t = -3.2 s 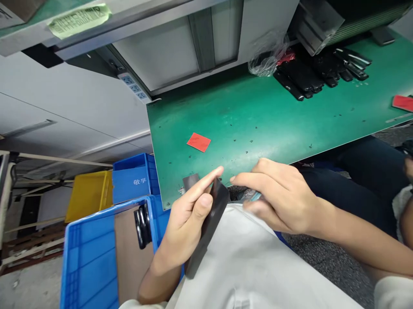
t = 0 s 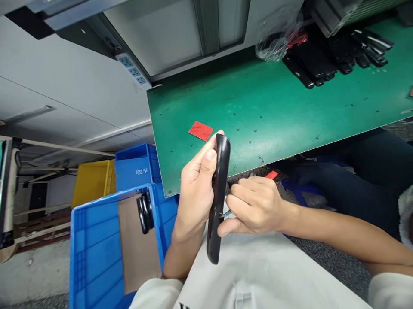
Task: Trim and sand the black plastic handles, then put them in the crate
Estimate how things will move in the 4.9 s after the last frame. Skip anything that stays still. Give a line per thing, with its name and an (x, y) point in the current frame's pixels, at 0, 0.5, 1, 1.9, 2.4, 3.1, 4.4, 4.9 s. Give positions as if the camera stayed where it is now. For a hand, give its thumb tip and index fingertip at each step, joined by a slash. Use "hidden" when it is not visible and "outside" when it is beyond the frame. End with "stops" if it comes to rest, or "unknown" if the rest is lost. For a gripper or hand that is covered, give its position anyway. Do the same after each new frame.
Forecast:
black plastic handle: hidden hidden hidden (200, 173) (196, 169) (204, 160) (212, 181) (218, 188)
red-handled trimming knife: (248, 196) (251, 196) (249, 199) (241, 202) (239, 199) (248, 196) (269, 196) (273, 200)
right hand: (217, 235)/(239, 210) (219, 235)/(241, 211) (216, 232)/(240, 214) (206, 236)/(234, 218) (205, 214)/(232, 211) (225, 197)/(230, 195) (227, 249)/(256, 215) (221, 230)/(256, 220)

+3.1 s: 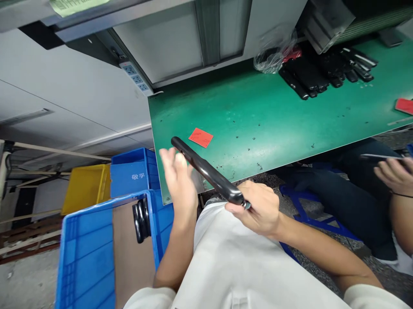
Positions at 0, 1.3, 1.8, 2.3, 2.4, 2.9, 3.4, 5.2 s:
black plastic handle: (206, 170) (216, 192) (222, 199) (222, 200) (224, 202) (234, 213) (244, 223) (225, 240)
red-handled trimming knife: (250, 207) (272, 207) (275, 211) (276, 206) (278, 209) (281, 212) (284, 207) (271, 185)
left hand: (181, 157)/(174, 147) (221, 217)/(233, 208) (224, 214)/(237, 202) (228, 218)/(239, 203) (230, 219)/(241, 203) (233, 218)/(240, 197) (245, 236)/(247, 200) (218, 189)/(228, 170)
right hand: (229, 207)/(232, 205) (233, 262)/(259, 226) (225, 243)/(259, 231) (239, 259)/(261, 221) (236, 255)/(262, 226) (240, 256)/(265, 224) (245, 243)/(267, 221) (235, 223)/(255, 198)

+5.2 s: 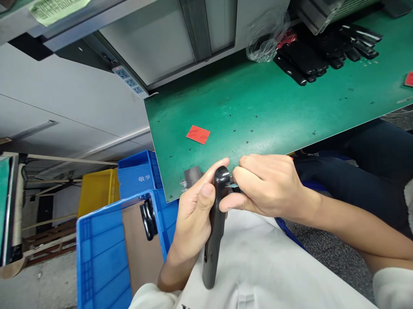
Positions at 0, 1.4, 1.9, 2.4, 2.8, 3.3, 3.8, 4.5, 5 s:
black plastic handle: (216, 228) (216, 222) (217, 220) (218, 218) (210, 206) (195, 190) (189, 196) (198, 207) (203, 212)
red-handled trimming knife: (258, 172) (250, 202) (250, 208) (248, 217) (247, 223) (245, 217) (248, 211) (240, 191) (241, 183)
left hand: (207, 180)/(219, 161) (201, 168)/(215, 154) (201, 167)/(215, 153) (201, 161)/(216, 150) (192, 151)/(209, 161) (166, 148)/(182, 147) (171, 144)/(189, 138) (195, 152)/(216, 141) (214, 165)/(231, 150)
right hand: (220, 210)/(245, 186) (220, 234)/(239, 217) (221, 243)/(239, 224) (219, 266)/(240, 237) (215, 286)/(240, 242) (209, 247)/(237, 233) (227, 209)/(233, 214) (225, 189)/(217, 185) (217, 189)/(227, 197)

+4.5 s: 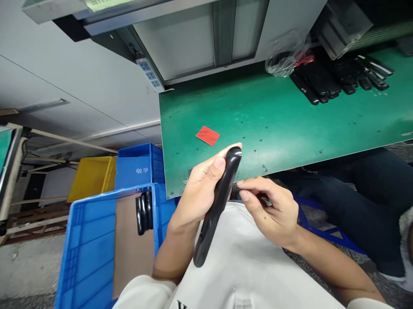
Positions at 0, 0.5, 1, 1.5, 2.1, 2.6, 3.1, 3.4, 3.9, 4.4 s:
black plastic handle: (217, 207) (225, 213) (258, 177) (266, 181) (250, 229) (214, 201) (214, 205) (218, 210) (222, 211) (226, 216)
red-handled trimming knife: (261, 197) (266, 189) (286, 182) (291, 183) (269, 176) (269, 225) (265, 217) (270, 215) (282, 211) (275, 213)
left hand: (222, 153)/(240, 144) (241, 168)/(254, 156) (222, 210)/(217, 188) (229, 216)/(223, 192) (256, 224)/(272, 223) (217, 183)/(224, 193) (220, 191)/(219, 198) (221, 205)/(221, 203) (219, 202)/(226, 209) (228, 203)/(227, 210)
right hand: (242, 193)/(238, 187) (245, 191)/(248, 201) (319, 139)/(305, 171) (328, 145)/(314, 177) (254, 147)/(268, 169) (242, 297)/(244, 231) (226, 283)/(247, 228) (232, 281)/(255, 234) (218, 257)/(267, 242) (226, 272)/(256, 228)

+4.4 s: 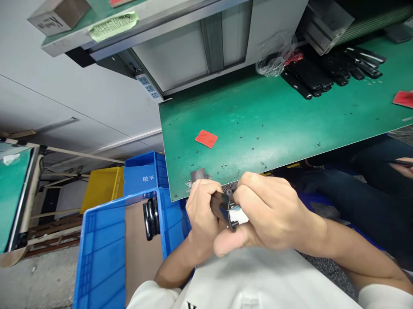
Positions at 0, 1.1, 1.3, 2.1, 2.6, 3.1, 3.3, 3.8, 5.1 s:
black plastic handle: (219, 206) (226, 208) (223, 206) (190, 152) (205, 158) (209, 163) (209, 160) (219, 149) (196, 206)
red-handled trimming knife: (258, 197) (267, 216) (282, 208) (256, 218) (262, 213) (255, 187) (256, 185) (259, 179) (250, 127)
left hand: (220, 194)/(221, 201) (227, 197)/(227, 207) (219, 196)/(227, 200) (193, 166)/(190, 145) (200, 171)/(186, 148) (173, 155)/(170, 136) (175, 155)/(170, 132) (201, 136)/(198, 123) (194, 160)/(209, 162)
right hand: (213, 246)/(244, 213) (222, 237)/(259, 229) (261, 209)/(277, 219) (242, 181)/(249, 199) (246, 178)/(246, 194) (240, 182)/(236, 177) (243, 178)/(238, 172) (240, 172)/(236, 170) unknown

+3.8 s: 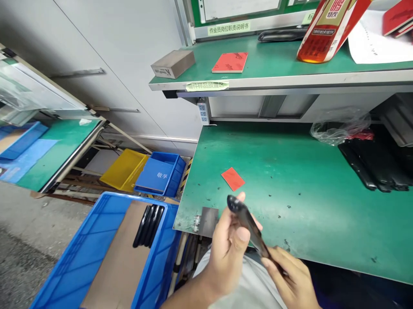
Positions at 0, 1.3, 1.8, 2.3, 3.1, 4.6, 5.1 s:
black plastic handle: (250, 227) (202, 293) (236, 288) (230, 288) (220, 288) outside (218, 272)
red-handled trimming knife: (277, 268) (283, 188) stops
red sanding pad: (233, 179) hidden outside (304, 250) (324, 286) outside outside
left hand: (243, 223)/(242, 197) (222, 239)/(233, 235) (252, 305)/(251, 262) unknown

